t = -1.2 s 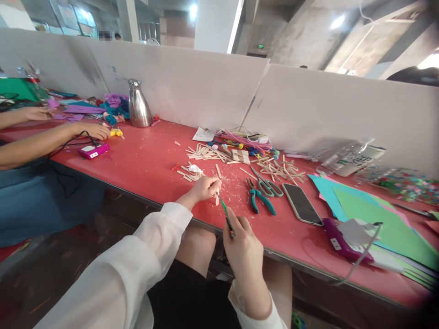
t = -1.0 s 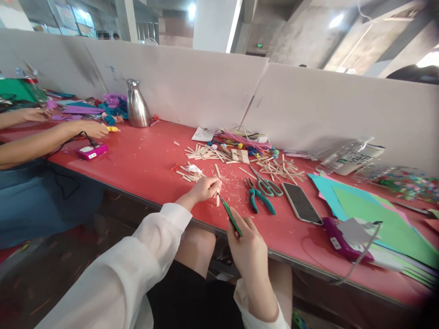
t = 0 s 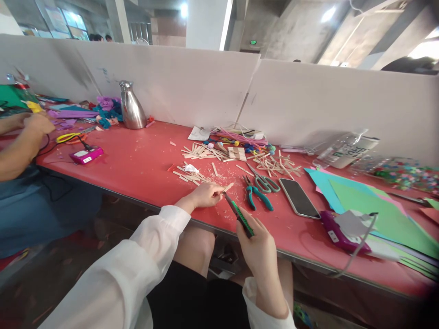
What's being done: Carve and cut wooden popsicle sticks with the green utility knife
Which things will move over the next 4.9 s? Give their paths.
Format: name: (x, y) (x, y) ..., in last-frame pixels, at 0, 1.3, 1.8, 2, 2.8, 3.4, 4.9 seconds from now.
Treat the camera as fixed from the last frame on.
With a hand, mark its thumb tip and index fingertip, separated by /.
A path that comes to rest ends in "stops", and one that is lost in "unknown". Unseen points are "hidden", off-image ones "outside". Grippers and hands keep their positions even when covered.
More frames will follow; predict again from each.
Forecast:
green utility knife: (239, 215) (238, 212) (239, 210) (240, 209) (232, 205) stops
wooden popsicle stick: (227, 188) (228, 191) (229, 186) (227, 184) (225, 182) (222, 181) (224, 178)
left hand: (222, 196)/(221, 200) (219, 190)/(226, 182) (221, 190)/(225, 185) (221, 189)/(222, 189) (219, 189)/(218, 192) (216, 187)/(216, 190) (218, 186)/(217, 189)
right hand: (240, 222)/(238, 208) (238, 219)/(236, 208) (239, 215)/(240, 207) (239, 214)/(240, 206) (233, 213)/(234, 201) stops

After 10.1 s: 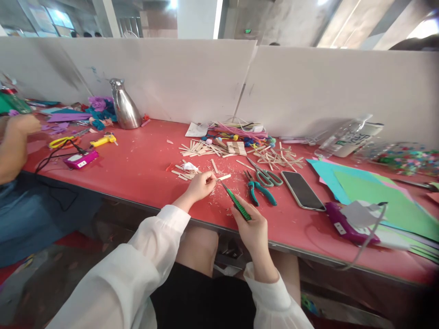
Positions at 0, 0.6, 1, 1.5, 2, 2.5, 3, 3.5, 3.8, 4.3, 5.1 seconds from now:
green utility knife: (235, 202) (225, 198) (236, 199) (250, 175) (240, 153) (239, 156) (238, 140) (238, 148) (231, 156) stops
wooden popsicle stick: (222, 178) (220, 177) (213, 172) (219, 169) (221, 155) (222, 159) (223, 143) (215, 144) (215, 143) (215, 143) (219, 147)
left hand: (215, 180)/(214, 185) (214, 181)/(215, 185) (206, 176)/(208, 180) (212, 170)/(211, 175) (217, 151)/(212, 156) (219, 155)/(213, 159) (227, 139)/(222, 147) (217, 147)/(218, 152) (218, 147)/(217, 155) (217, 148)/(216, 156) (216, 152)/(213, 158)
right hand: (236, 207)/(235, 196) (232, 210)/(228, 196) (235, 206)/(237, 194) (248, 181)/(247, 178) (240, 153)/(237, 156) (238, 157)/(237, 158) (233, 144)/(233, 147) (236, 151)/(236, 153) (231, 158)/(228, 157) stops

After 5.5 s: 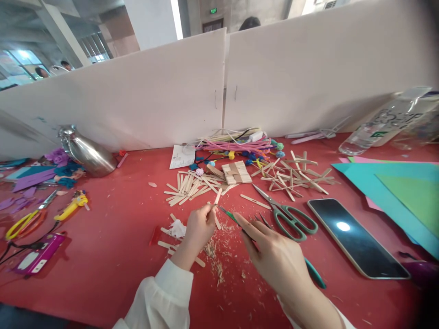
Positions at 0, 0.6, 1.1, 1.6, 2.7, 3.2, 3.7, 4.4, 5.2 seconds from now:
wooden popsicle stick: (217, 199) (213, 196) (214, 194) (210, 197) (214, 195) (207, 195) (210, 195) stops
left hand: (214, 209)/(214, 219) (216, 207)/(218, 218) (214, 207)/(219, 212) (211, 206)/(213, 218) (210, 207)/(215, 209) (210, 205)/(215, 210) (213, 205)/(217, 212) stops
right hand: (248, 231)/(236, 216) (247, 230)/(237, 213) (247, 234)/(237, 215) (240, 231)/(232, 215) stops

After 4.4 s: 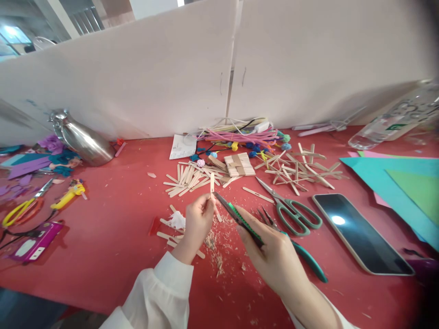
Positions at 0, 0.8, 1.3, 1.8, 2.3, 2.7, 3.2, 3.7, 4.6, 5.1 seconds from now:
green utility knife: (238, 218) (236, 217) (239, 215) (241, 215) (239, 217) (239, 218) (233, 215) (239, 214) (230, 210) (240, 213)

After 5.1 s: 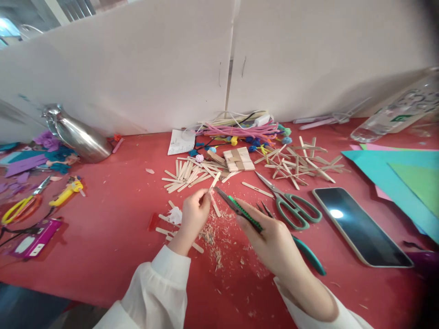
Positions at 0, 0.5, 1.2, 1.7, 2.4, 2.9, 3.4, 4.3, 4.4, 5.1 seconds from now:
green utility knife: (238, 208) (236, 211) (238, 207) (253, 195) (261, 195) (265, 192) (233, 208) (230, 202) stops
wooden popsicle stick: (214, 183) (214, 182) (210, 181) (237, 214) (242, 212) (238, 200) (215, 182) stops
left hand: (211, 192)/(214, 203) (209, 192)/(214, 201) (211, 190)/(213, 187) (235, 214)/(237, 226) (243, 216)/(238, 225) (233, 208)/(232, 215) (210, 193)/(211, 201) stops
right hand: (242, 218)/(235, 203) (238, 215)/(231, 204) (241, 219)/(237, 202) (245, 205)/(246, 208) (247, 203)/(251, 205) (255, 199)/(258, 204) (236, 215)/(230, 201) (240, 212)/(232, 199) (240, 212)/(232, 199) (243, 209)/(234, 198)

